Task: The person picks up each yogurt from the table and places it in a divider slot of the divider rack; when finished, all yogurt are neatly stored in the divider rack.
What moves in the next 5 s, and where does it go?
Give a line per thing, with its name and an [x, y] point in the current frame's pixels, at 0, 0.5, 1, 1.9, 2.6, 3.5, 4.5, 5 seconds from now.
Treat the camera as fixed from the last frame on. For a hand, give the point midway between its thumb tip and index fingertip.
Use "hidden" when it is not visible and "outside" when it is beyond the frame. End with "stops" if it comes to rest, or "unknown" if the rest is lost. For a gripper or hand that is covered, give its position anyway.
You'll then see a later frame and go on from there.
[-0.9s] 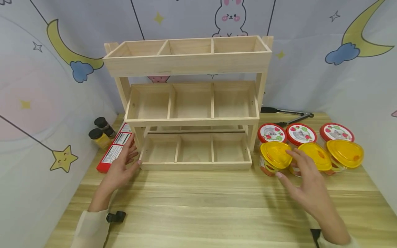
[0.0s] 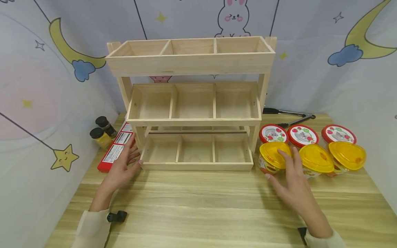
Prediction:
yellow-lidded yogurt cup: [274, 157] [272, 157] [274, 156] [263, 146] [234, 145] [197, 145] [165, 146] [160, 147]
right hand: [267, 161] [266, 160] [270, 160] [259, 150] [230, 150] [194, 151] [165, 151] [161, 151]

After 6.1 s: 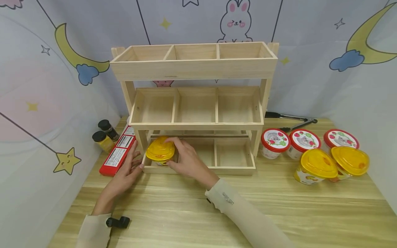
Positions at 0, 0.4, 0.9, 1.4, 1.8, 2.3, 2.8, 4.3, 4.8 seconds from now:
right hand: [164, 152] [178, 151] [201, 153] [226, 150] [248, 152] [269, 158] [293, 159] [313, 168] [312, 170]

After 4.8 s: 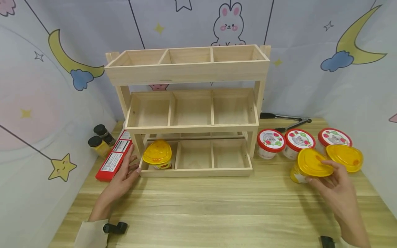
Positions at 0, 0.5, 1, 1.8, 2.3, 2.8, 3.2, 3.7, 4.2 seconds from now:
yellow-lidded yogurt cup: [313, 165] [312, 163] [301, 153] [252, 149] [234, 148] [221, 150] [208, 150] [199, 152] [193, 153]
right hand: [308, 168] [310, 167] [301, 159] [254, 154] [236, 154] [223, 154] [211, 156] [201, 158] [195, 158]

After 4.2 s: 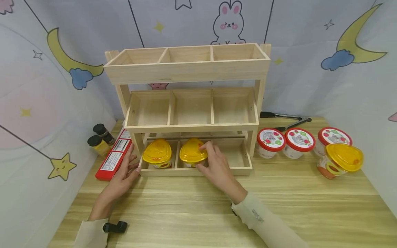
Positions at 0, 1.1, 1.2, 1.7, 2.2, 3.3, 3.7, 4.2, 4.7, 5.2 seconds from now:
yellow-lidded yogurt cup: [341, 161] [341, 161] [341, 161] [341, 161] [341, 161] [343, 160] [344, 160] [331, 150] [294, 148] [260, 148]
right hand: [195, 157] [228, 152] [236, 151] [282, 144] [319, 149] [338, 158] [342, 159] [326, 153] [291, 155] [259, 157]

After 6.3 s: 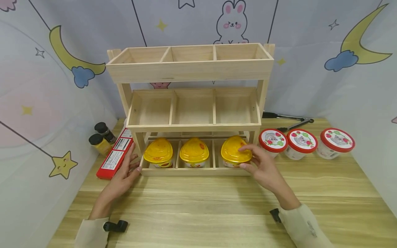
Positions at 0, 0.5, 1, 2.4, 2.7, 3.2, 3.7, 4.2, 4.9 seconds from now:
red-rimmed strawberry yogurt cup: [272, 142] [272, 142] [272, 142] [272, 142] [271, 142] [271, 142] [271, 142] [272, 140] [284, 130]
right hand: [236, 158] [232, 158] [237, 155] [271, 147] [266, 144] [266, 143] [267, 142] [268, 141] [280, 133]

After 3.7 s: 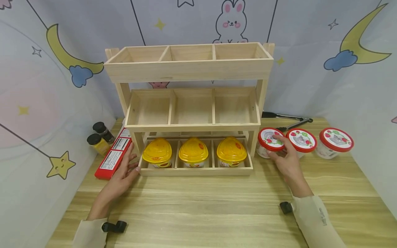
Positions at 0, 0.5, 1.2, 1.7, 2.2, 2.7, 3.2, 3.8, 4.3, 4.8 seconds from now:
red-rimmed strawberry yogurt cup: [270, 142] [272, 140] [284, 130] [288, 118] [261, 111] [231, 103] [201, 100] [166, 101] [148, 101] [146, 105]
right hand: [266, 142] [268, 141] [279, 133] [280, 125] [255, 118] [226, 111] [198, 108] [165, 109] [149, 110] [146, 112]

